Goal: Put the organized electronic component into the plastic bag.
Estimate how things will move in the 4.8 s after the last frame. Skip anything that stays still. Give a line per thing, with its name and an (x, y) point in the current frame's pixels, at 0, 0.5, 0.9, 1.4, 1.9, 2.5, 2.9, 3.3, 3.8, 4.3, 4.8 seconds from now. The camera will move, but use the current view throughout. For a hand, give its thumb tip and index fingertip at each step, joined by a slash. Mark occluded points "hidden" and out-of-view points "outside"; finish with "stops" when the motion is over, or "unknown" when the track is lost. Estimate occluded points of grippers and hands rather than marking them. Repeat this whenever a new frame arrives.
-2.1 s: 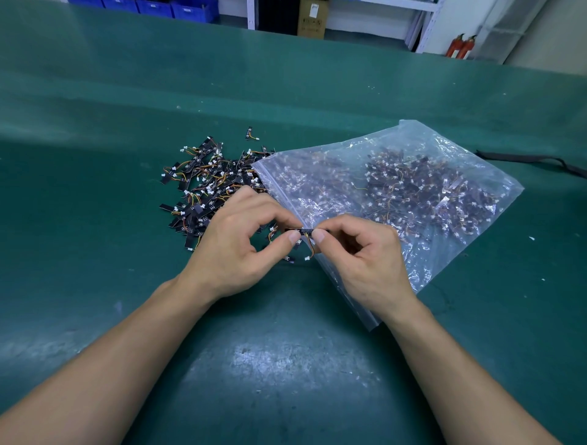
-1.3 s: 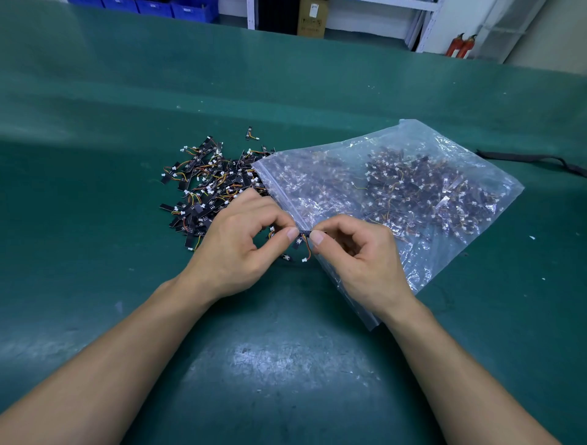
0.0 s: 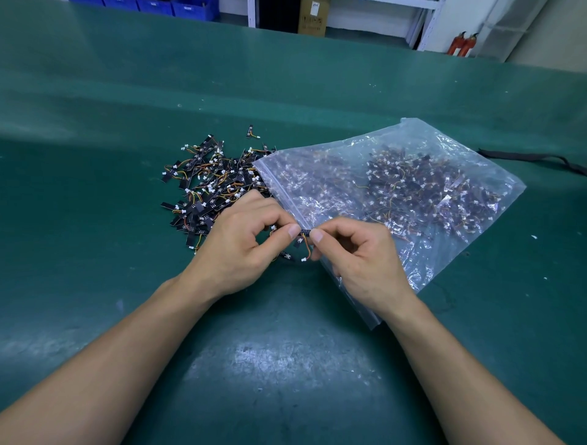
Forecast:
small black wired component: (305, 235) (308, 231) (307, 232) (308, 230) (307, 231) (307, 234) (306, 235) (307, 235) (306, 233) (298, 218) (317, 211)
left hand: (297, 225)/(292, 239) (294, 226)/(294, 229) (301, 229)/(296, 231) (302, 230)/(295, 225) (298, 226)/(294, 228) (296, 226)/(290, 234) (295, 226)/(287, 236) (297, 228)/(290, 236) (296, 230)/(292, 236) (285, 218)/(284, 223) (308, 211)/(306, 217)
right hand: (312, 229)/(310, 246) (313, 233)/(310, 228) (312, 233)/(308, 229) (316, 231)/(315, 228) (312, 232)/(312, 231) (313, 235)/(311, 238) (314, 231)/(310, 240) (315, 229)/(312, 242) (315, 228)/(312, 239) (325, 248)/(324, 222) (359, 216)/(356, 195)

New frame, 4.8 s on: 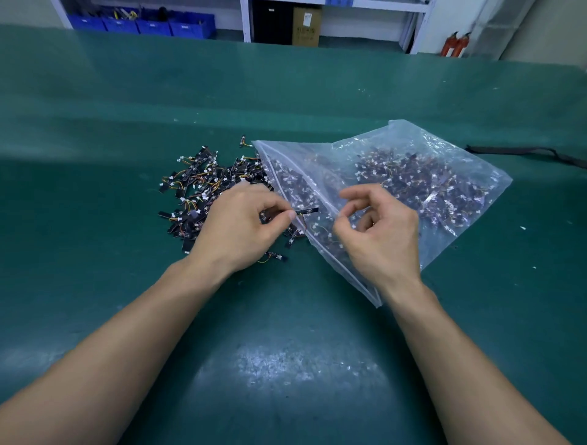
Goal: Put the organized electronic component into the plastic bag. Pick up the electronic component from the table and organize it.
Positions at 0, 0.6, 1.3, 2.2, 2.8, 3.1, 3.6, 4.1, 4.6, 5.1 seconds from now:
small black wired component: (274, 256) (270, 256) (266, 256) (287, 243) (286, 237) (282, 235) (282, 234) (286, 235) (283, 236) (281, 236)
left hand: (294, 212)/(292, 218) (330, 203)/(332, 207) (267, 250)/(271, 246) (288, 247)/(286, 243) (285, 240)/(283, 240) (281, 235)/(280, 236) (284, 231)/(281, 232) (283, 232)/(283, 237) (281, 234)/(278, 239) (277, 231)/(273, 238)
right hand: (342, 215)/(338, 195) (345, 209)/(346, 190) (309, 240)/(309, 232) (300, 241)/(300, 250) (301, 234)/(298, 238) (295, 236)/(292, 235) (295, 236)/(293, 233) (300, 237)/(298, 236) (295, 237)/(295, 237) (295, 238)/(293, 240)

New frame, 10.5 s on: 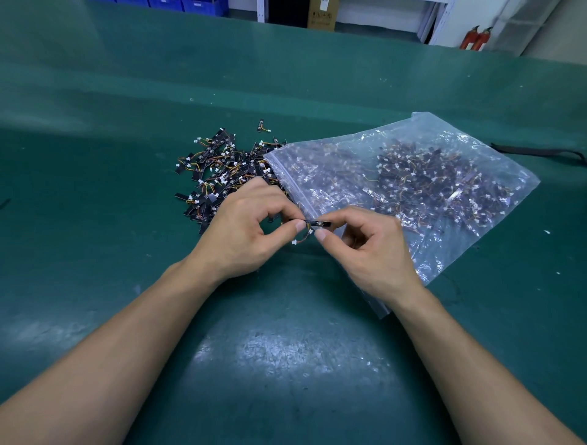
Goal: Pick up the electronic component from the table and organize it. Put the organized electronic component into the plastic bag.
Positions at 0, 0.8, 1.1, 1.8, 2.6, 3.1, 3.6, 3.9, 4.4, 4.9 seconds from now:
clear plastic zip bag of components: (402, 190) (411, 184) (425, 177) (413, 185) (402, 189) stops
small black wired component: (313, 225) (328, 208) hidden hidden hidden hidden hidden hidden hidden hidden
small black wired component: hidden hidden hidden hidden hidden hidden (312, 227) (304, 250) (315, 230) (317, 225)
left hand: (299, 221)/(297, 227) (321, 209)/(322, 211) (360, 190)/(354, 194) (333, 204)/(328, 206) (274, 215)/(270, 225) (258, 197)/(257, 205) (308, 212)/(298, 216) (314, 227)/(305, 227) (306, 225)/(306, 230) (311, 226)/(313, 226)
right hand: (319, 228)/(315, 225) (356, 210)/(353, 194) (374, 197)/(375, 182) (351, 210)/(351, 198) (327, 233)/(326, 234) (329, 228)/(329, 227) (320, 228)/(320, 239) (310, 251)/(308, 260) (322, 232)/(316, 239) (324, 228)/(322, 238)

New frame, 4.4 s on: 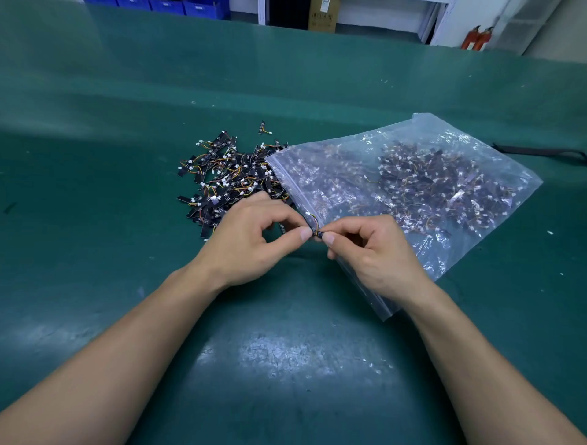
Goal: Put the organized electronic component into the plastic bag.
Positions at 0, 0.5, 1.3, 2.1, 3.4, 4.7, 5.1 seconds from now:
right hand: (324, 234)/(317, 241) (325, 231)/(324, 240) (326, 231)/(318, 229) (326, 229)/(323, 237) stops

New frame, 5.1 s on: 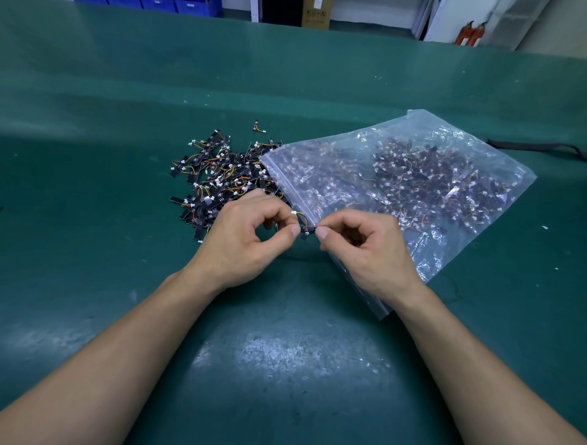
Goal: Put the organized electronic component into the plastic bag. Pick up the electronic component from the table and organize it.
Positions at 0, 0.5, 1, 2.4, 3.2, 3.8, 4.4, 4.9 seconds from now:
clear plastic zip bag of components: (398, 188) (398, 188) (398, 188) (398, 188) (398, 188) (398, 188) (403, 185) (412, 183)
small black wired component: (307, 229) (308, 229) (312, 227) (310, 230) (309, 225) (308, 227) (308, 220) (349, 208)
left hand: (297, 224)/(293, 232) (296, 224)/(293, 231) (295, 224)/(291, 233) (302, 227)/(300, 231) (297, 224)/(299, 229) (300, 226)/(301, 230) (293, 222)/(288, 228) (347, 201)/(337, 206)
right hand: (317, 229)/(316, 235) (315, 230)/(314, 235) (315, 238)/(314, 216) (319, 228)/(319, 230) (318, 227)/(317, 226) (318, 226)/(317, 232) (347, 224)/(342, 216) (363, 206)/(362, 197)

